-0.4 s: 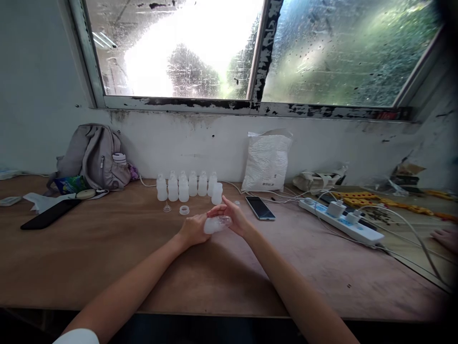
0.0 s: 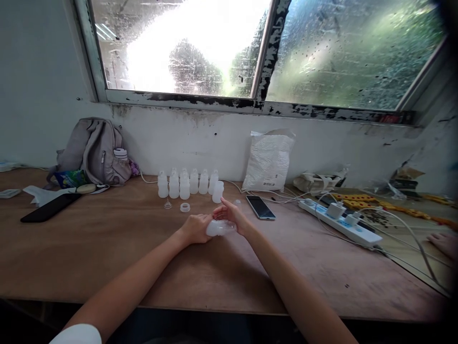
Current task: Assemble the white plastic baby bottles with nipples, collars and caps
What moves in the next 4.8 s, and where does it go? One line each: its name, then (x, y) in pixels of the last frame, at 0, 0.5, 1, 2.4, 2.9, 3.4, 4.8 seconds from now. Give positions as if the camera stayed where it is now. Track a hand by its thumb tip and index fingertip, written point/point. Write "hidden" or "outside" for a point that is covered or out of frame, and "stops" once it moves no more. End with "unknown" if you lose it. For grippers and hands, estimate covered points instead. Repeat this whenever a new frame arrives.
white baby bottle with collar and nipple: (213, 228) (211, 225) (213, 228) (213, 240) (216, 235) (206, 207) (196, 188)
clear bottle cap: (228, 227) (224, 224) (225, 226) (223, 220) (222, 220) (210, 195) (197, 178)
left hand: (214, 233)/(216, 220) (210, 230)/(212, 221) (211, 232)/(211, 222) (223, 242)/(223, 238) (223, 242)/(221, 234) (215, 220)/(205, 204) (184, 218)/(187, 214)
right hand: (224, 197)/(215, 213) (220, 202)/(217, 218) (217, 204)/(217, 220) (220, 201)/(224, 213) (224, 202)/(225, 214) (212, 207)/(217, 199) (194, 196)/(199, 189)

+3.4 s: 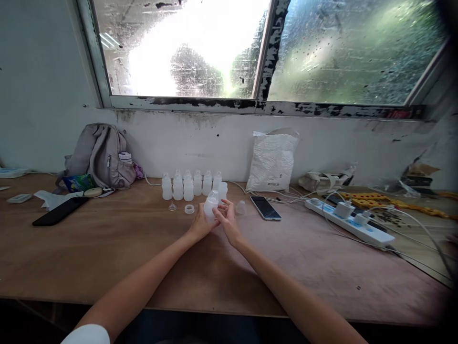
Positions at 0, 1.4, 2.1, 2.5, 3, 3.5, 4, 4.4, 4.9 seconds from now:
white baby bottle with collar and nipple: (210, 208) (199, 190) stops
clear bottle cap: (214, 196) (200, 180) stops
clear silicone nipple: (172, 206) (172, 206) (172, 206) (172, 206) (172, 206) (177, 209) (203, 210) stops
white collar ring: (190, 209) (190, 209) (190, 209) (190, 209) (190, 209) (188, 203) (210, 203) (206, 207) (207, 207)
left hand: (220, 221)/(209, 205) (189, 219)/(191, 215) (188, 218)/(190, 216) (188, 218)/(189, 216) (178, 209)/(174, 201) (179, 210)/(179, 208) (206, 210)/(205, 206) (203, 212)/(205, 205) (205, 208)/(204, 208)
right hand: (216, 208)/(222, 200) (198, 198)/(203, 191) (199, 197)/(205, 189) (207, 202)/(206, 199) (205, 216)/(201, 207) (189, 205)/(190, 203) (210, 207)/(214, 200) (205, 212)/(207, 203) (211, 205)/(208, 207)

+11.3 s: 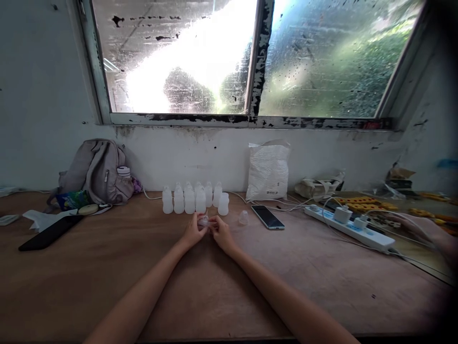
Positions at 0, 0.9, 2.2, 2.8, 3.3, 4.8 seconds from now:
clear silicone nipple: (204, 222) (202, 219) (205, 210) (207, 211) stops
white collar ring: (204, 223) (202, 221) (204, 213) (206, 214) stops
white baby bottle body: (223, 204) (221, 205) (204, 227) (206, 227) stops
left hand: (207, 226)/(204, 214) (201, 216)/(202, 216) (209, 217)/(203, 208) (209, 219)/(202, 206) (207, 219)/(204, 209) (201, 215)/(203, 210)
right hand: (212, 227)/(208, 221) (216, 208)/(222, 206) (202, 235)/(201, 226) (205, 237)/(201, 226) stops

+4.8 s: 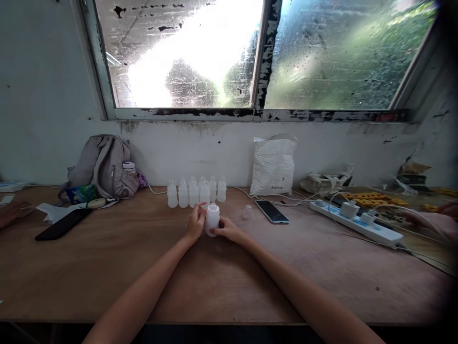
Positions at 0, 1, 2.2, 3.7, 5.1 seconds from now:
clear silicone nipple: (213, 204) (226, 206) hidden hidden hidden
white collar ring: (213, 208) (225, 212) (224, 217) (224, 213) (217, 209)
white baby bottle body: (213, 222) (223, 231) (223, 229) (221, 222) (211, 218)
clear bottle cap: (248, 212) (248, 212) (248, 212) (248, 212) (221, 204)
left hand: (206, 209)/(208, 204) (231, 236)/(233, 232) (230, 237)/(228, 227) (226, 231)/(223, 215) (218, 226)/(213, 216)
right hand: (211, 231)/(208, 222) (224, 204)/(214, 206) (220, 208)/(222, 210) (221, 206)/(221, 205) (218, 214)/(221, 196)

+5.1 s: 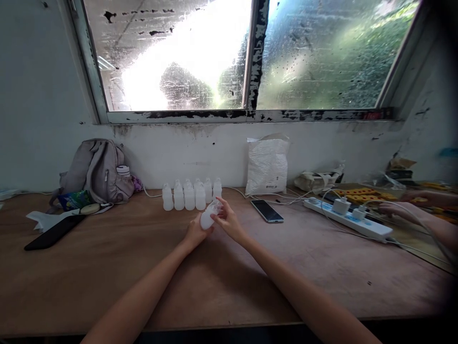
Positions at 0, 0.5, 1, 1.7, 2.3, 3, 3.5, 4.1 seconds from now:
white collar ring: (213, 210) (218, 219) (225, 228) (225, 229) (223, 228) (223, 227) (226, 225) (217, 202)
white baby bottle body: (207, 220) (212, 225) (217, 232) (217, 232) (217, 231) (216, 229) (218, 227) (216, 214)
clear bottle cap: (216, 205) (226, 216) (231, 226) (231, 227) (229, 227) (228, 226) (232, 224) (218, 198)
right hand: (213, 216)/(216, 197) (226, 198)/(220, 212) (222, 203)/(221, 223) (219, 207)/(222, 222) (216, 215)/(222, 221) (217, 215)/(223, 220) (233, 204)/(231, 212) (213, 219)/(218, 214)

